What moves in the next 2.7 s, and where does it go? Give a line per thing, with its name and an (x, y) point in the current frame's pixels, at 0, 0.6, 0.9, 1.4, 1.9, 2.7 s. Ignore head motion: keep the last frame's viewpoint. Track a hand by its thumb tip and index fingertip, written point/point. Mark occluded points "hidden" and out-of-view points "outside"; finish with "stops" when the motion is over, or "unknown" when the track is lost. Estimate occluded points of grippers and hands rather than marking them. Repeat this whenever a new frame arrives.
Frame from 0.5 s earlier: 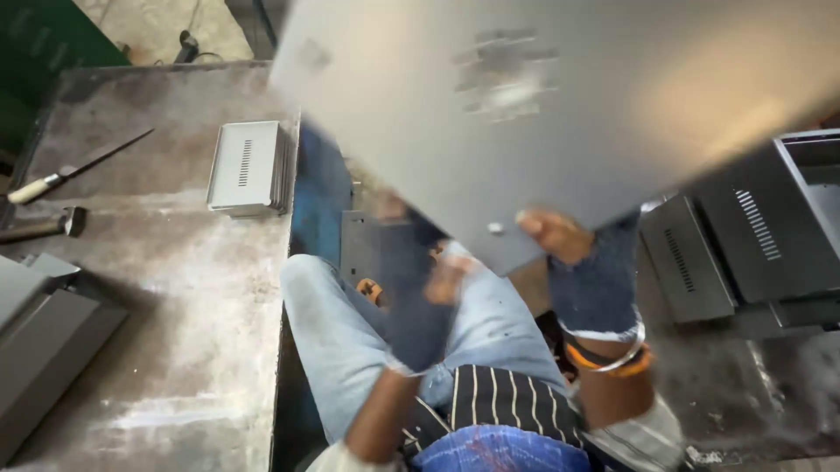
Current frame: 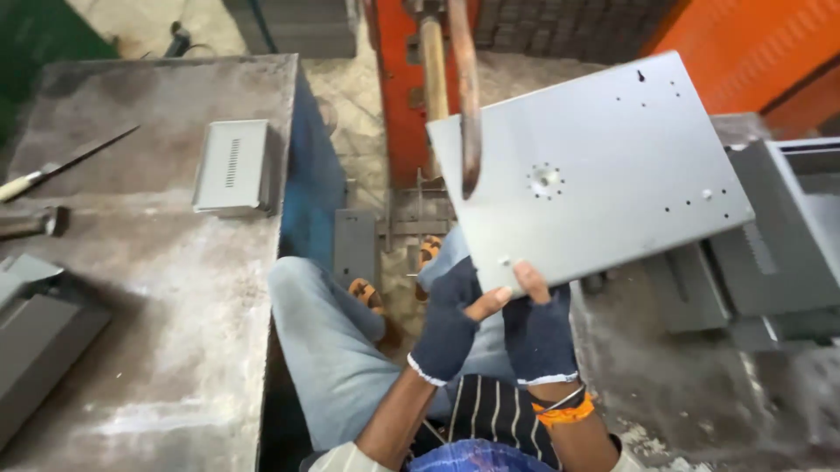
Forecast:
large grey metal panel with holes: (588, 177) (520, 176) (521, 186) (520, 169) (524, 172) (511, 174)
small grey vented metal panel: (232, 165) (207, 148) (232, 173) (320, 261) (320, 234) (393, 225)
left hand: (505, 290)/(507, 264) (283, 186)/(234, 148) (274, 192)/(266, 186) (333, 282)/(353, 274) (345, 243)/(369, 227) (382, 235)/(413, 243)
right hand: (521, 271)/(517, 258) (471, 301)/(473, 275) (472, 301)/(475, 274) (472, 287)/(474, 266) (479, 291)/(477, 270) (474, 291)/(471, 265)

